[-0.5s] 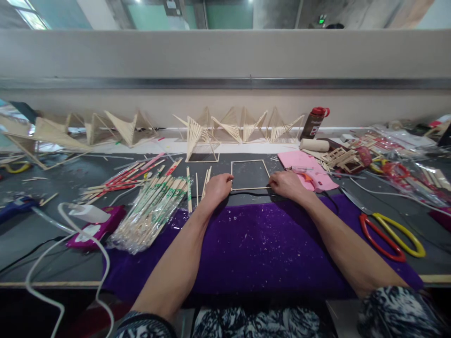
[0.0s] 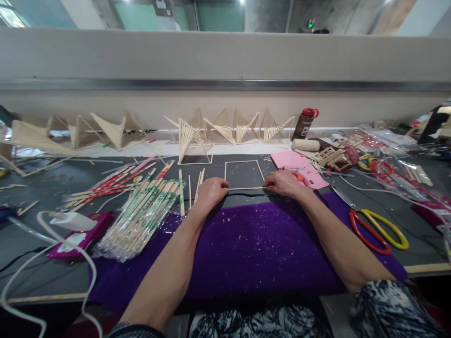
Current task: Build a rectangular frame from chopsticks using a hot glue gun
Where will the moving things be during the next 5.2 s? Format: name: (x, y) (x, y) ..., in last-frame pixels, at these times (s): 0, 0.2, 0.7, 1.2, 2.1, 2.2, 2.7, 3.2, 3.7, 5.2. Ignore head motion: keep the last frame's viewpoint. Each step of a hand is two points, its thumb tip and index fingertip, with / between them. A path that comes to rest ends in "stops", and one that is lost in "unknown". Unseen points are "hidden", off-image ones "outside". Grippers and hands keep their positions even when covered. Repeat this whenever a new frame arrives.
plain wooden chopstick: (246, 189) (246, 189) (246, 189) (245, 188) (244, 187) (244, 187) (244, 186) (243, 167) (231, 174) (241, 187)
left hand: (227, 190)/(228, 186) (226, 189)/(227, 187) (224, 189)/(227, 189) (225, 189)/(228, 190) (221, 185)/(222, 185) (222, 184)/(222, 185) (225, 181)/(223, 185) (232, 178)/(232, 174) (238, 176)/(236, 179) (247, 185)/(252, 192)
right hand: (269, 187)/(267, 188) (268, 187)/(266, 187) (268, 186)/(266, 187) (267, 184)/(267, 187) (269, 185)/(266, 186) (269, 184)/(267, 186) (263, 185)/(264, 186) (258, 180)/(256, 180) (246, 191)/(245, 191) (263, 170)/(263, 170)

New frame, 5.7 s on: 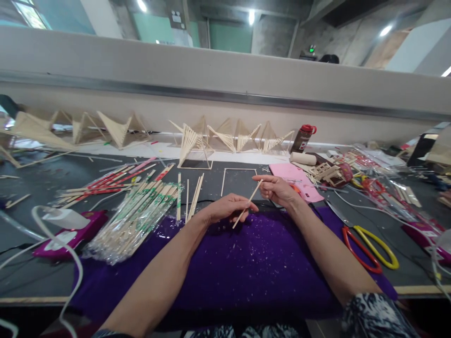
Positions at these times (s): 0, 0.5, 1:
left hand: (252, 204)/(258, 213) (250, 203)/(252, 210) (248, 203)/(243, 212)

